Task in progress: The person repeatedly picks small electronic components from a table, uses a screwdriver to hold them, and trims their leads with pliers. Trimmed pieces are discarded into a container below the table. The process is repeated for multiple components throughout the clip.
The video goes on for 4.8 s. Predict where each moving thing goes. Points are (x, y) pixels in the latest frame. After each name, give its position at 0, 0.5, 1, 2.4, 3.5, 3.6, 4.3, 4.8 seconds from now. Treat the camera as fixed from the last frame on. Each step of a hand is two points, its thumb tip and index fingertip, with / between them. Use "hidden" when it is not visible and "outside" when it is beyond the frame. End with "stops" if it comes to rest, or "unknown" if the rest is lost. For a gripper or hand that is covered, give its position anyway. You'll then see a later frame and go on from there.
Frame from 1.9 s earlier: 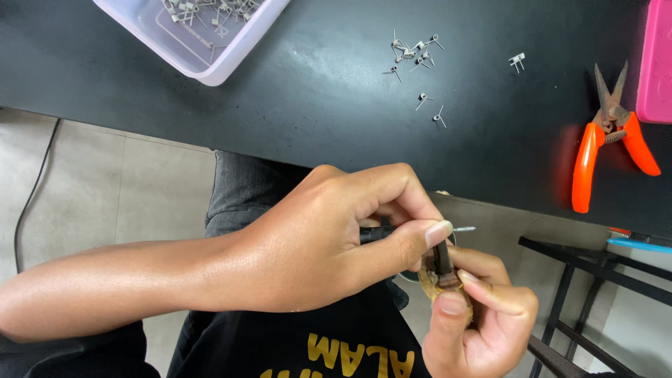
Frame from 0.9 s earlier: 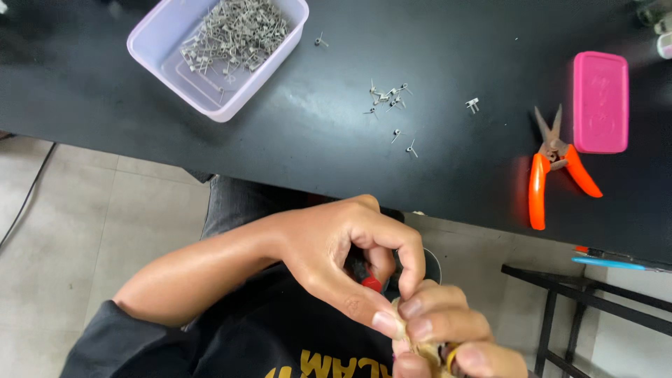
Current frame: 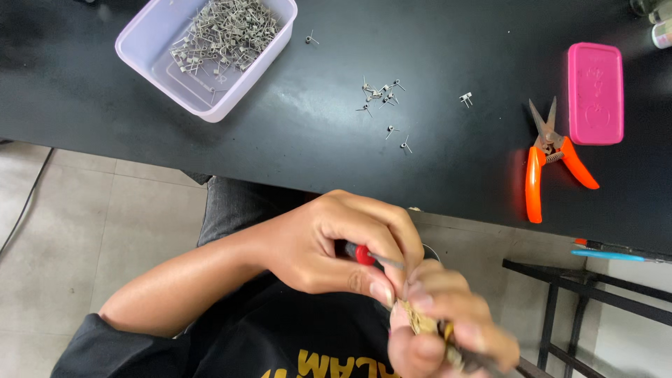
red and black screwdriver: (362, 254) (371, 255) (368, 256) (369, 216) (435, 167) (435, 168) (450, 158) (449, 134)
pliers with yellowish wrapped handles: (449, 338) (443, 327) (441, 313) (391, 253) stops
orange-handled snips: (548, 144) (548, 144) (548, 144) (558, 141) (459, 215) (460, 214) (485, 205) (560, 153)
small metal torsion spring: hidden hidden hidden (419, 225) (489, 162) (489, 163) (504, 155) (485, 143)
left hand: (390, 295)/(398, 287) (392, 289)/(410, 294) (389, 286)/(412, 286) (409, 220)/(410, 221) (478, 158)/(482, 161) (476, 157)/(479, 161) (494, 150)/(492, 156) (465, 130)/(459, 133)
right hand: (424, 356)/(458, 358) (407, 313)/(435, 307) (406, 301)/(428, 293) (556, 164)/(593, 143) (456, 253)/(480, 209) (456, 250)/(479, 206) (491, 234)/(513, 189) (536, 160)/(585, 124)

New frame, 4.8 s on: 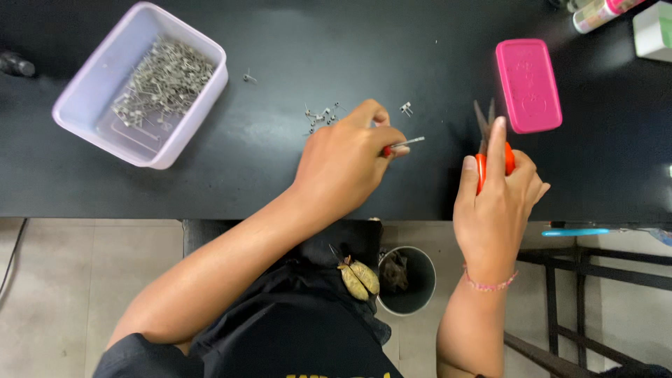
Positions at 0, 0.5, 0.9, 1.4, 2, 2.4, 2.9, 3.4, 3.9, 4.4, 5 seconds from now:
red and black screwdriver: (387, 150) (342, 159) (281, 214) (302, 227) (310, 244) (323, 263) (322, 260) (329, 234) (328, 235) (310, 228) (301, 222)
pliers with yellowish wrapped handles: (349, 266) (349, 266) (349, 266) (349, 266) (349, 266) (349, 266) (349, 266) (346, 270) (393, 265) (372, 258) (364, 259)
small metal torsion spring: (408, 158) (392, 149) (408, 120) stops
small metal torsion spring: (346, 164) (346, 164) (346, 164) (353, 199) (362, 247) (375, 261) (364, 261) (350, 229) (350, 228) (339, 217) (338, 219)
left hand: (401, 145)/(396, 148) (364, 149)/(376, 125) (307, 196)/(321, 182) (331, 215)/(339, 195) (350, 248)/(357, 232) (337, 263)/(348, 255) (345, 258)/(351, 250) (344, 221)/(345, 245) (344, 222)/(352, 233) (329, 215)/(339, 218) (304, 215)/(338, 210)
right hand: (474, 161)/(506, 124) (425, 158)/(419, 159) (415, 129)/(415, 132) (350, 192)/(350, 203) (371, 251)/(361, 249) (384, 263)/(375, 259) (385, 260)/(377, 257) (340, 283)/(348, 258) (402, 279)/(404, 257) (375, 271)/(387, 264) (369, 271)/(379, 266)

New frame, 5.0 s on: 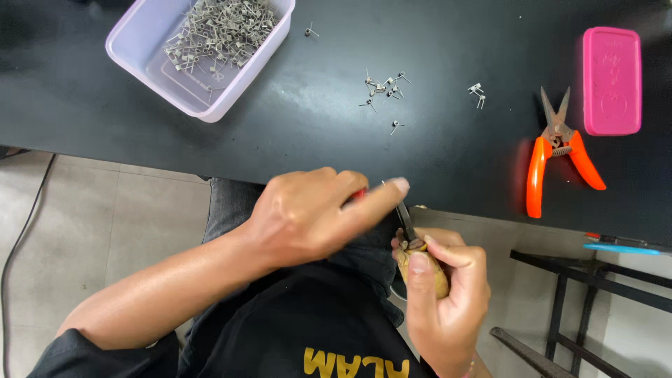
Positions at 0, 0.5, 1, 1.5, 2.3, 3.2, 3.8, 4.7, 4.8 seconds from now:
red and black screwdriver: (359, 195) (373, 210) (377, 211) (384, 219) (379, 213) (379, 199) (377, 202) (380, 219) (376, 228)
pliers with yellowish wrapped handles: (416, 245) (417, 250) (413, 247) (411, 254) (412, 252) (416, 256) (421, 258) stops
small metal torsion spring: (402, 198) (399, 201) (399, 202) (405, 211) (400, 206) (405, 195) (398, 199) (409, 214) (409, 212)
left hand: (362, 188)/(402, 189) (387, 208)/(399, 206) (385, 207)/(402, 203) (389, 212)/(401, 216) (383, 206)/(399, 208) (398, 199)/(393, 182) (381, 198)/(391, 195) (391, 214)/(408, 204) (391, 201)/(414, 226)
right hand: (421, 258)/(431, 254) (426, 263)/(437, 250) (418, 266)/(432, 261) (439, 263)/(437, 254) (421, 266)/(429, 259) (417, 269)/(438, 268) (420, 271)/(439, 270) (427, 267)/(447, 267) (426, 267)/(443, 265)

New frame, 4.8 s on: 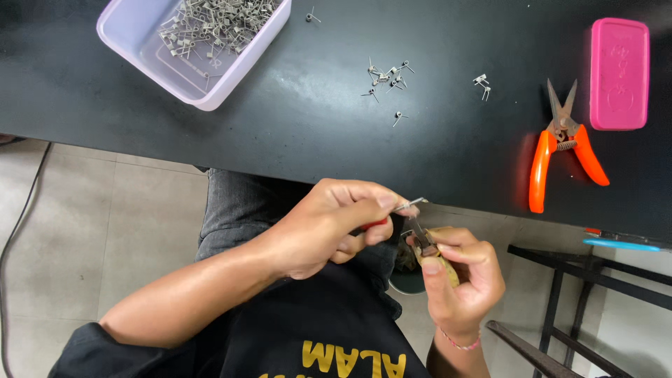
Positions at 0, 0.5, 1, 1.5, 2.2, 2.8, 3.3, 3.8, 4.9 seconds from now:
red and black screwdriver: (377, 222) (381, 211) (380, 209) (388, 209) (384, 205) (383, 206) (373, 206) (373, 224) (398, 264)
pliers with yellowish wrapped handles: (427, 250) (436, 254) (436, 251) (433, 254) (434, 253) (439, 260) (434, 260) (435, 271) (428, 285)
small metal torsion spring: (411, 206) (420, 209) (422, 204) (418, 206) (422, 204) (426, 211) (419, 211) (418, 232) (395, 262)
left hand: (393, 195)/(416, 220) (411, 212)/(420, 194) (404, 208)/(405, 180) (405, 207)/(419, 195) (399, 209)/(423, 194) (416, 209)/(414, 204) (413, 210)/(409, 210) (403, 227)/(409, 227) (392, 252)/(387, 260)
right hand: (427, 262)/(444, 259) (436, 268)/(454, 262) (438, 262)/(454, 257) (433, 265)/(453, 264) (435, 267)/(453, 264) (440, 274)/(458, 271) (436, 275)/(453, 269) (446, 284)/(456, 279) (432, 301)/(445, 294)

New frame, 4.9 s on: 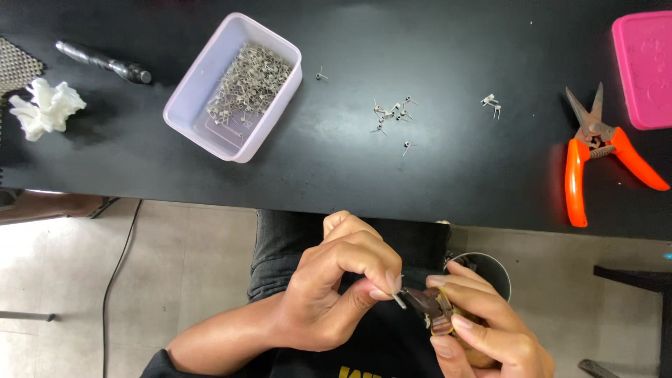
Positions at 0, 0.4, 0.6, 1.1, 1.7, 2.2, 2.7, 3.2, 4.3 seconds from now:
red and black screwdriver: (391, 291) (383, 291) (374, 277) (382, 310) (363, 252) (369, 246) (375, 248) (374, 254) (376, 311)
pliers with yellowish wrapped handles: (438, 312) (443, 305) (447, 306) (455, 297) (440, 301) (442, 297) (440, 298) (445, 298) outside
small metal torsion spring: (397, 290) (395, 291) (397, 296) (394, 320) (419, 263) (427, 251) (432, 250) (434, 255) hidden
left hand: (383, 280)/(382, 287) (378, 283)/(386, 288) (385, 285)/(390, 292) (396, 304)/(396, 314) (401, 263)/(402, 272) (405, 246)/(401, 258) (411, 246)/(409, 261) (410, 251)/(409, 260) (399, 360)/(408, 324)
right hand: (444, 329)/(453, 321) (451, 331)/(469, 313) (453, 332)/(467, 314) (466, 309)/(477, 302) (446, 318)/(463, 309) (448, 309)/(470, 305) (444, 315)/(471, 309) (452, 319)/(476, 311) outside

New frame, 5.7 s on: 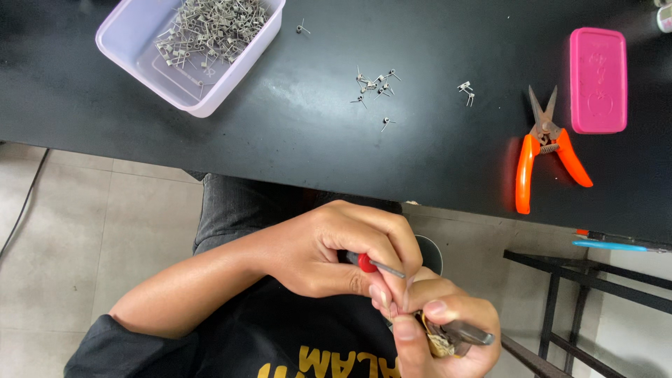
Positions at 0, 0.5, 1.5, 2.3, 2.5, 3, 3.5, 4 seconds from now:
red and black screwdriver: (366, 262) (365, 254) (338, 254) (426, 168) (439, 158) (432, 160) (430, 163) (420, 148)
pliers with yellowish wrapped handles: (445, 335) (441, 314) hidden (406, 246) stops
orange-handled snips: (545, 134) (545, 134) (545, 134) (502, 195) (471, 197) (457, 203) (457, 205) (489, 203)
small metal torsion spring: hidden hidden (391, 268) (480, 181) (501, 161) (494, 160) (495, 162) (476, 150)
left hand: (390, 293)/(400, 302) (386, 293)/(409, 279) (384, 279)/(390, 260) (478, 179)/(477, 177) (489, 158)/(484, 167) (478, 151)/(469, 171) (478, 156)/(471, 172) (465, 138)/(464, 143)
right hand: (409, 321)/(431, 313) (404, 301)/(429, 292) (360, 260)/(370, 231) (531, 227)/(543, 175) (474, 236)/(507, 184) (454, 238)/(484, 197) (456, 243)/(485, 198) (492, 230)/(519, 184)

